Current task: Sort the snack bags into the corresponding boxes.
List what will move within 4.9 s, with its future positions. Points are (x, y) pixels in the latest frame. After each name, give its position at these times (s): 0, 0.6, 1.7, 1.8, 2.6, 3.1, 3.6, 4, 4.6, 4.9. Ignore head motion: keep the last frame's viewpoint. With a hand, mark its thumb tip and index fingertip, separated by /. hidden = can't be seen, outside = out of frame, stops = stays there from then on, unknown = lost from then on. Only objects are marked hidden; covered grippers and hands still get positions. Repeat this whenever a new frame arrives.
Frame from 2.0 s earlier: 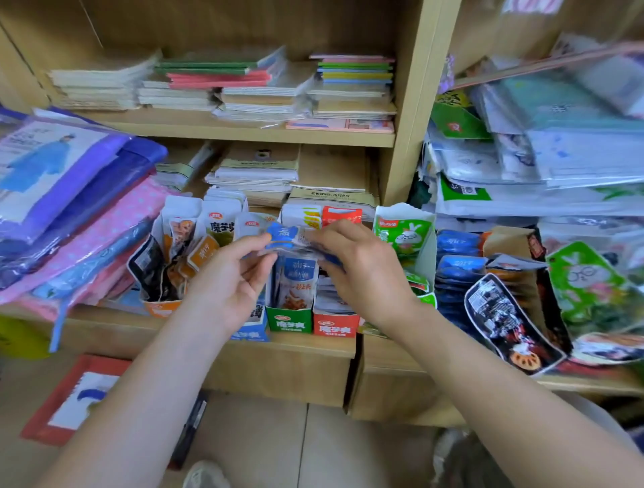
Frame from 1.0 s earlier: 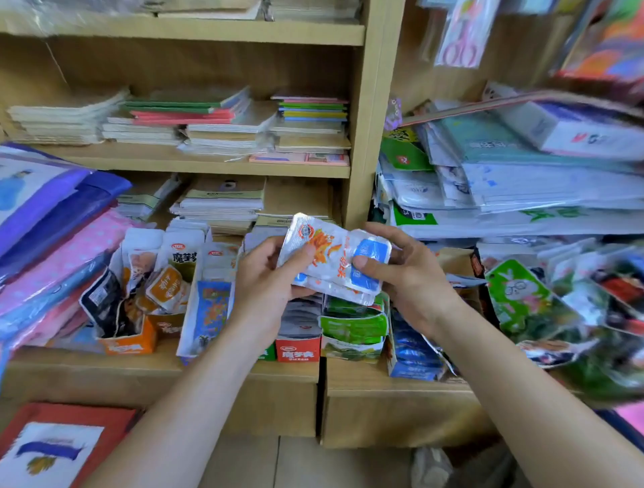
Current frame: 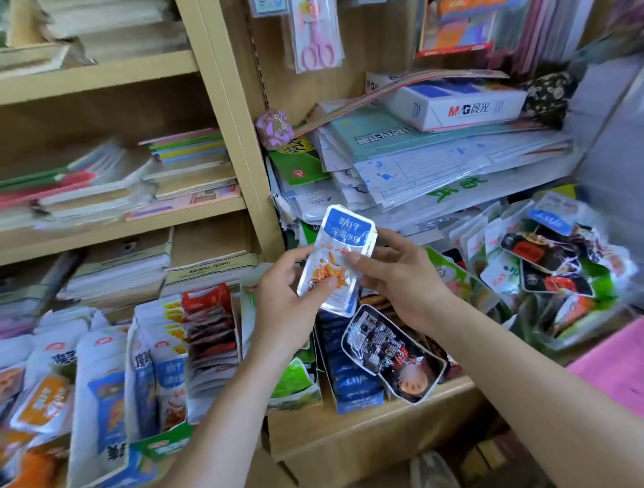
bunch of blue and white snack packets: (338, 260) (367, 225) (347, 264) (348, 265) (340, 280) (335, 282) (329, 278) (339, 277) stops
black lotus root snack bag: (393, 354) (393, 354) (393, 354) (393, 354) (393, 354) (393, 354) (393, 354) (401, 359) (406, 351) (408, 348)
left hand: (335, 280)/(321, 251) (338, 301)/(321, 266) (328, 327)/(329, 295) (328, 328)/(329, 295) (324, 278)/(327, 263) (321, 275)/(319, 265) (334, 279)/(332, 260) (335, 285)/(338, 277) (331, 268)/(332, 261) (336, 271)/(335, 271)
right hand: (350, 261)/(353, 240) (372, 233)/(374, 222) (353, 272)/(351, 258) (359, 273)/(355, 256) (348, 287)/(344, 272) (349, 269)/(336, 262) (354, 298)/(349, 275) (365, 329)/(354, 294) (379, 316)/(376, 304) (396, 311)/(381, 298)

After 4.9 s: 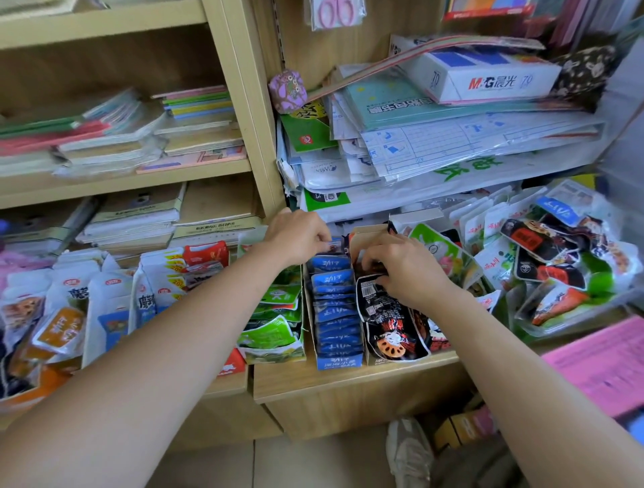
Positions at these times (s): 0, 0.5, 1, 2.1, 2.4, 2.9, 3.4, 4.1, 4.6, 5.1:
blue konjac snack packet: (145, 307) (145, 307) hidden (109, 318) (82, 321) outside (76, 340) (110, 353) stops
blue and white fish snack packet: (171, 327) (171, 327) (171, 327) (171, 327) (171, 327) (165, 335) (140, 291) (158, 298) (149, 338) (255, 260)
left hand: (332, 240)/(331, 240) (349, 296)/(355, 276) (177, 315)/(181, 298) (134, 320)/(114, 303) (96, 325)/(87, 317) outside (70, 344)/(65, 335) (106, 353)/(109, 326) (129, 343)/(136, 332) (228, 321)/(222, 301)
right hand: (385, 284)/(371, 270) (379, 290)/(371, 276) (265, 303)/(262, 275) (176, 333)/(168, 301) (158, 321)/(159, 296) (151, 332)/(154, 311) (154, 276)/(153, 279) (179, 287)/(189, 287) (163, 297)/(159, 291) (272, 241)/(281, 239)

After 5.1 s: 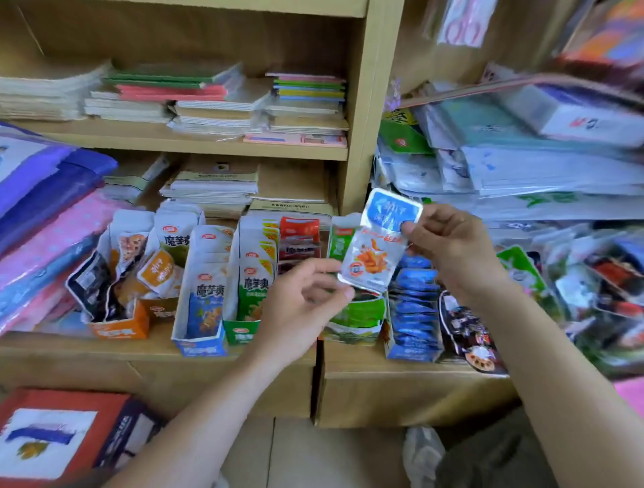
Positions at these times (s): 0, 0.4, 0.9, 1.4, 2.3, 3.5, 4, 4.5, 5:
blue and white fish snack packet: (379, 240) (450, 231) (417, 259) (410, 268) (413, 264) hidden hidden hidden hidden
green rabbit snack bag: (357, 315) (357, 315) (357, 315) (342, 311) (354, 270) (350, 282) (348, 285) (340, 331) hidden
black lotus root snack bag: (91, 284) (91, 284) (91, 284) (91, 284) (91, 284) (91, 284) (91, 284) (91, 284) (118, 301)
left hand: (350, 290)/(345, 271) (398, 317)/(396, 297) (391, 318)/(377, 283) (344, 307)/(342, 304) (354, 249)/(337, 230) (290, 321)/(291, 311) (278, 344)/(285, 309) (108, 311)/(59, 278) (137, 317)/(128, 298)
right hand: (404, 226)/(412, 226) (474, 231)/(484, 230) (433, 260)/(433, 256) (426, 261)/(418, 260) (388, 355)/(375, 329) (335, 316)/(349, 286) (317, 312)/(312, 272) (202, 350)/(191, 323) (147, 274)/(139, 253)

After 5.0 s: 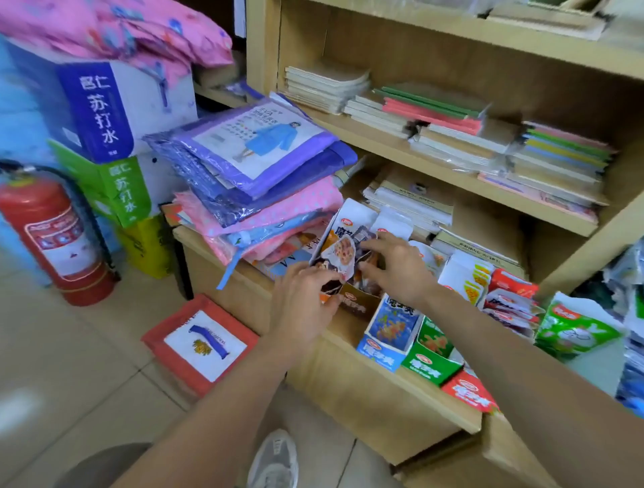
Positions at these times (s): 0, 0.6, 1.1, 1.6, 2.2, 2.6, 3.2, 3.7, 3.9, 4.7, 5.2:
black lotus root snack bag: (344, 253) (365, 245) (434, 236) (471, 293) outside outside outside outside outside outside outside
black lotus root snack bag: (324, 274) (309, 267) (329, 245) (348, 237) outside outside outside outside outside outside outside
left hand: (341, 297)/(340, 277) (320, 263)/(319, 258) (322, 253)/(322, 265) (330, 234)/(340, 243) (612, 406)/outside outside outside outside outside outside outside
right hand: (362, 264)/(359, 243) (397, 243)/(398, 234) (463, 252)/(466, 235) (505, 305)/(509, 285) outside outside outside outside outside outside outside

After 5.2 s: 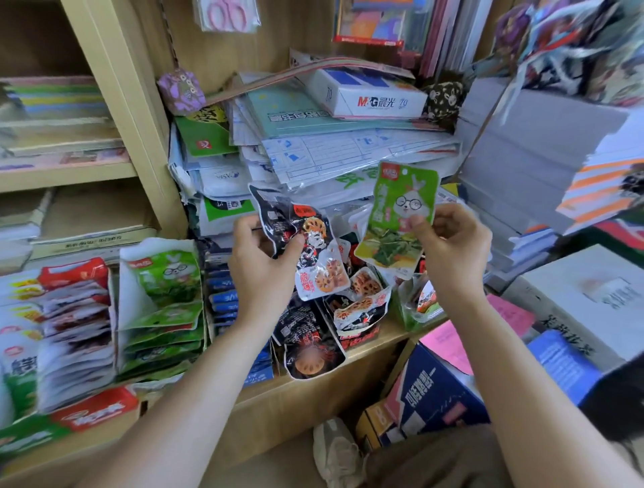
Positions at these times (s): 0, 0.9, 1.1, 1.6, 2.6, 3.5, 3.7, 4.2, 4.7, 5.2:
black lotus root snack bag: (307, 339) (307, 339) (307, 339) (307, 339) (310, 305) (351, 298) (336, 314) (336, 314) (336, 314) hidden
black lotus root snack bag: (279, 229) (328, 264) (328, 264) (328, 264) (328, 264) (328, 264) (328, 264) (328, 264) (328, 264) hidden
black lotus root snack bag: (312, 251) (342, 268) stops
green rabbit snack bag: (399, 219) (376, 206) (320, 229) (156, 251) (115, 304) stops
red konjac snack packet: hidden hidden hidden hidden hidden (274, 259) (270, 253) (242, 253) (112, 273) (16, 341)
left hand: (302, 236)/(273, 223) (320, 279)/(316, 259) (225, 287)/(238, 263) (132, 402)/(135, 375) (260, 312)/(261, 282) (266, 256)/(266, 254) (253, 243)/(256, 243) (183, 238)/(187, 237) (20, 335)/(7, 306) (2, 420)/(1, 379)
right hand: (413, 214)/(419, 215) (401, 213)/(412, 220) (348, 226)/(353, 228) (177, 253)/(173, 258) (325, 302)/(315, 301) (342, 308)/(364, 331) (361, 274)/(358, 279) (273, 280)/(288, 229) (149, 283)/(149, 255) (44, 352)/(27, 314)

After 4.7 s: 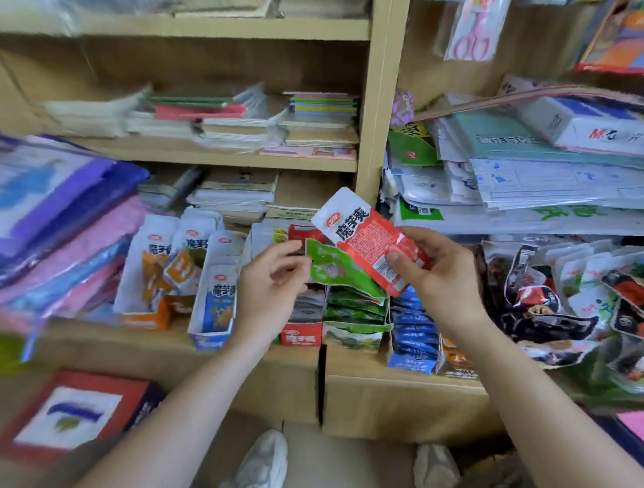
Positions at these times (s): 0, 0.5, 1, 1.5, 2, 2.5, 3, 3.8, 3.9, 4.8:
red konjac snack packet: (368, 240) (300, 267) (320, 262) (309, 262) (292, 258) (293, 270) (290, 273) hidden hidden hidden
orange and white snack packet: (153, 277) (153, 277) (153, 277) (153, 277) (153, 277) (153, 277) (153, 277) (125, 278) (123, 277) (110, 280)
bunch of orange and white snack packets: (181, 272) (181, 272) (181, 272) (181, 272) (181, 272) (181, 272) (181, 272) (181, 272) (181, 272) (150, 256)
left hand: (304, 264)/(302, 243) (268, 315)/(268, 289) (297, 307)/(295, 263) (296, 307)/(297, 262) (285, 315)/(284, 267) (278, 331)/(284, 288) (215, 309)/(221, 294) (167, 284)/(167, 277) (169, 284)/(169, 277) (109, 250)/(119, 253)
right hand: (389, 255)/(395, 234) (310, 281)/(308, 252) (349, 271)/(334, 255) (332, 254)/(304, 253) (298, 265)/(285, 240) (300, 273)/(289, 267) (284, 287)/(280, 271) (230, 362)/(216, 325) (232, 361)/(217, 327) (227, 352)/(215, 319)

